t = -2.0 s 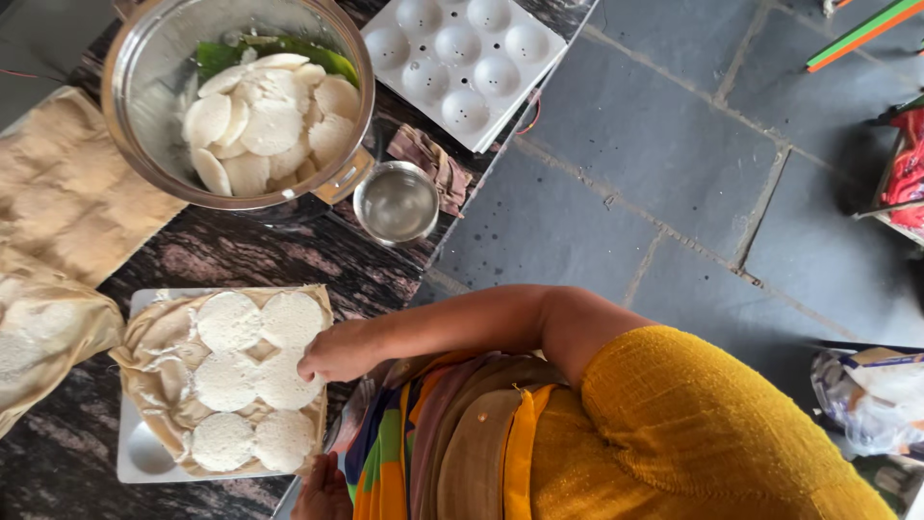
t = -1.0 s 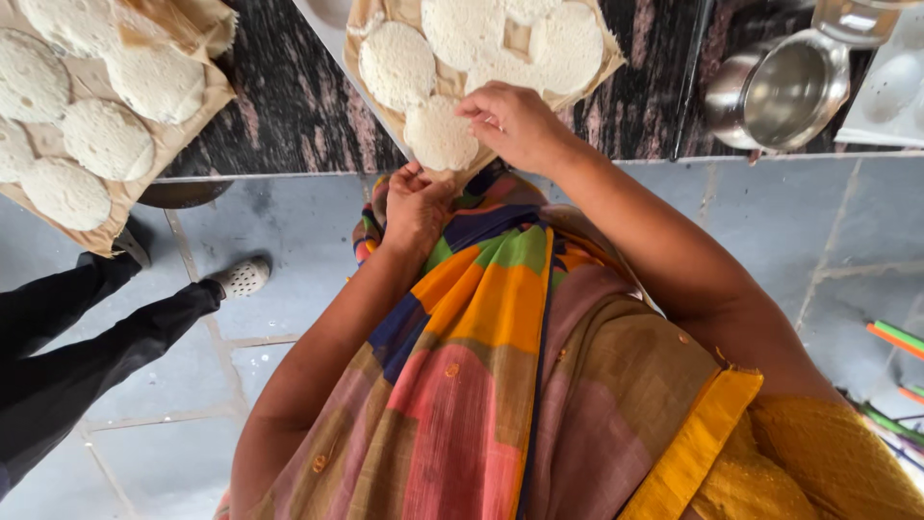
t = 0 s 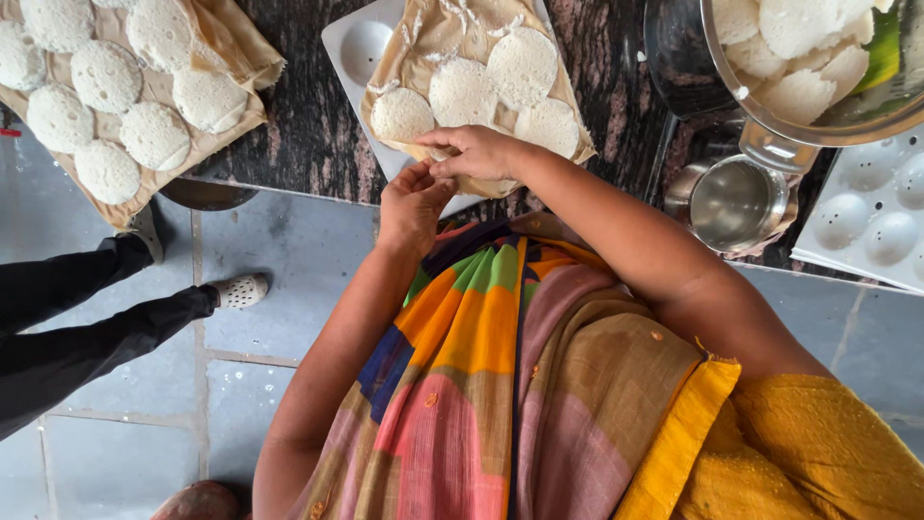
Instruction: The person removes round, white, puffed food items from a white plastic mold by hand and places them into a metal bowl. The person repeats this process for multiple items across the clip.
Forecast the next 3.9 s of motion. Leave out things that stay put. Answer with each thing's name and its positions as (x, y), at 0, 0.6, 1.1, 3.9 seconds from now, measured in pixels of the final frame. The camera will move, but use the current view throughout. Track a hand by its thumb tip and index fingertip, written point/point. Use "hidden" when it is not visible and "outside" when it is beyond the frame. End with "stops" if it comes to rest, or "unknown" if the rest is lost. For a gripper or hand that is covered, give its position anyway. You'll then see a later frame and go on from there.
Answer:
beige steaming cloth: (469, 90) (478, 83) (476, 85) (476, 119)
left hand: (447, 184)/(438, 163) (454, 174)/(439, 151) (454, 200)/(445, 149) (382, 113)/(381, 113)
right hand: (435, 172)/(416, 138) (431, 142)/(424, 133) (441, 166)/(425, 133) (674, 40)/(699, 2)

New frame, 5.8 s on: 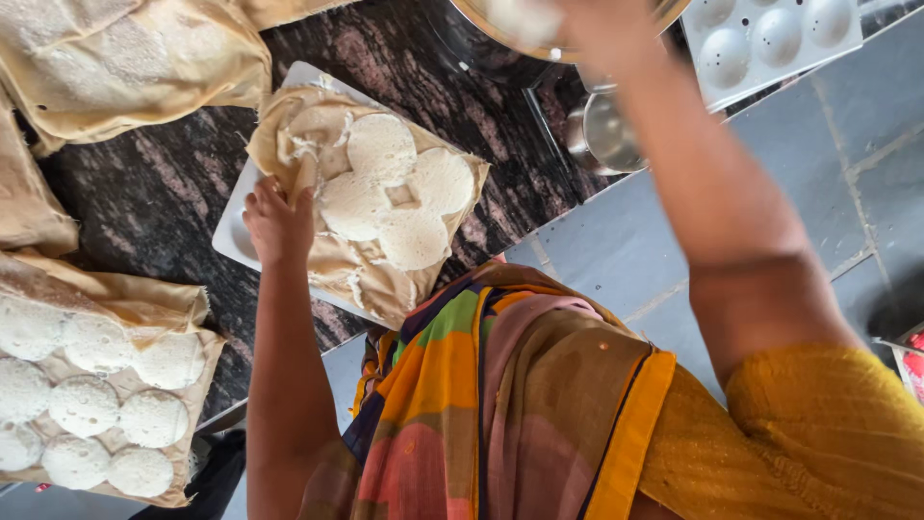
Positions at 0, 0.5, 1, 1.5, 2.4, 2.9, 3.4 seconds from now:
round white idli: (352, 205) (352, 205) (352, 205) (352, 205) (386, 206) stops
beige steaming cloth: (364, 199) (380, 196) (377, 193) (369, 200) (394, 212) (392, 206) (393, 215)
left hand: (308, 196)/(276, 188) (311, 189)/(300, 191) (327, 197)/(312, 204) (314, 187)/(309, 186) (359, 205)/(370, 182) (338, 208)/(354, 185) (356, 229)/(359, 200)

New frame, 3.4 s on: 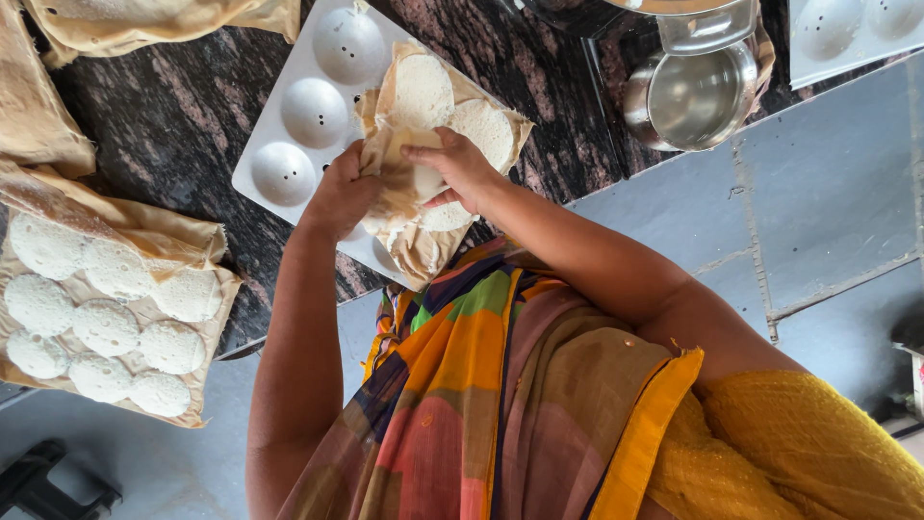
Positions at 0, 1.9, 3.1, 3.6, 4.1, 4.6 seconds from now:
round white idli: (422, 91) (422, 91) (444, 136) (442, 144) (445, 142) (441, 150)
left hand: (382, 185)/(387, 153) (390, 85)/(368, 78) (428, 123)/(424, 115) (407, 110)/(415, 109) (418, 106)/(417, 98) (399, 86)/(404, 82)

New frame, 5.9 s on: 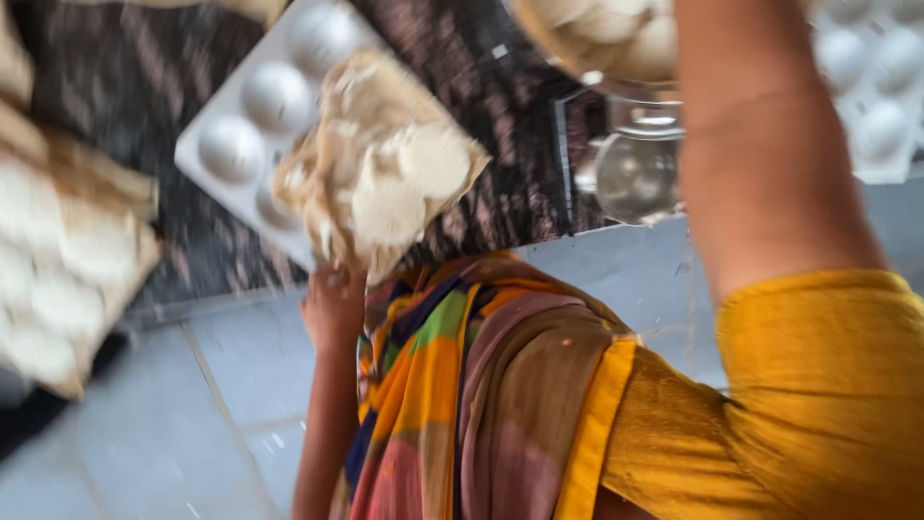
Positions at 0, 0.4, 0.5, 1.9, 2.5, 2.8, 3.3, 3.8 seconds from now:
round white idli: (387, 208) (387, 208) (387, 208) (395, 168) (392, 153) (386, 149) (400, 155) (400, 133)
beige steaming cloth: (372, 166) (379, 166) (377, 162) (371, 138) (369, 129) (367, 127) (368, 138) (375, 136)
left hand: (362, 270)/(341, 273) (362, 250)/(355, 259) (359, 244)/(354, 249) (375, 193)/(363, 183) (388, 177)/(377, 156) (388, 178)/(382, 158) (381, 182)/(375, 171) (398, 190)/(383, 165)

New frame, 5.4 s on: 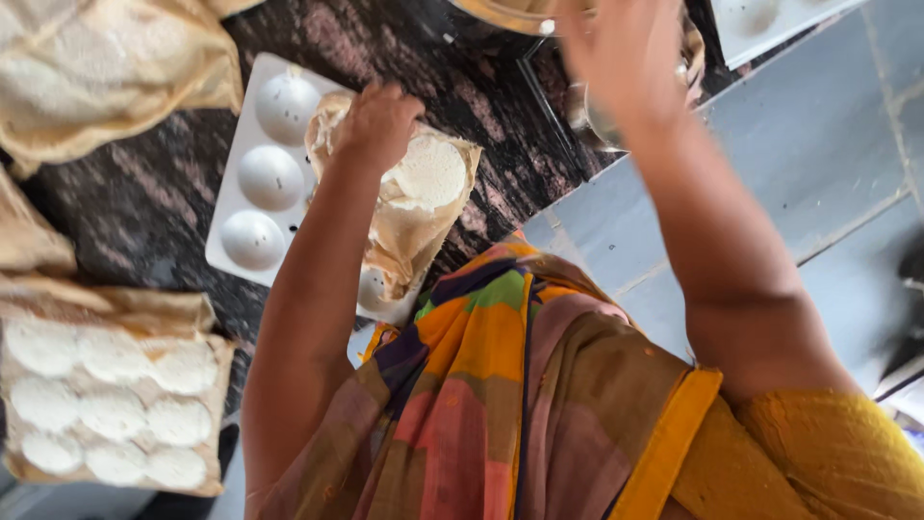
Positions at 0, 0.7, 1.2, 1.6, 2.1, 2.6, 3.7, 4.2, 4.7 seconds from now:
round white idli: (430, 170) (430, 170) (430, 170) (430, 170) (433, 178) (381, 164) (398, 134) hidden hidden
beige steaming cloth: (401, 195) (393, 204) (385, 188) (387, 177) (379, 178) (361, 186) (376, 218) (370, 200) (366, 185)
left hand: (417, 126)/(418, 114) (415, 135)/(422, 118) (467, 234)/(487, 237) (460, 190)/(463, 176) (450, 179)/(436, 178) (409, 159)/(389, 159) (412, 294)/(375, 256) (365, 259)/(358, 245) (380, 193)/(346, 173)
right hand: (555, 38)/(561, 32) (465, 159)/(474, 154) (474, 160)/(476, 166) (479, 159)/(484, 161) (409, 158)/(400, 151) (386, 165)/(359, 157) (402, 121)/(368, 104) unknown

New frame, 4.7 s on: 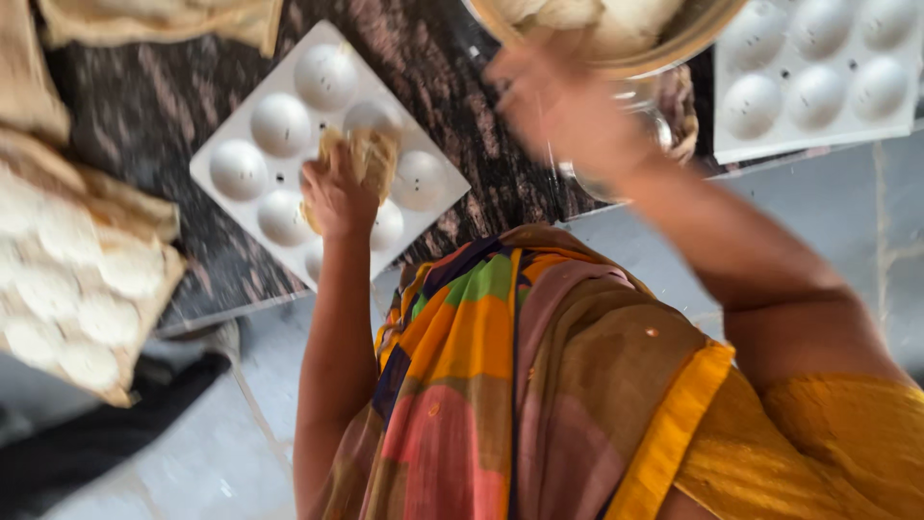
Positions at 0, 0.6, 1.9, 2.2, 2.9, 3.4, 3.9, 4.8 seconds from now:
beige steaming cloth: (357, 166) (269, 250) (392, 153) (516, 20) hidden hidden hidden hidden
white idli mold tray: (329, 166) (331, 177) (870, 110) (812, 98) (760, 35) (795, 62) stops
cloth-lined tray of nine idlis: (72, 274) (72, 274) (72, 274) (72, 274) (72, 274) (72, 274) outside (84, 296)
left hand: (368, 178)/(342, 149) (262, 243)/(246, 231) (391, 31)/outside (500, 32)/outside unknown
right hand: (531, 97)/(503, 60) (452, 208)/(471, 178) (902, 251)/outside (848, 195)/(865, 180) (787, 136)/(762, 171) (910, 95)/(911, 102) (530, 119)/(528, 99) (311, 276)/(306, 279)

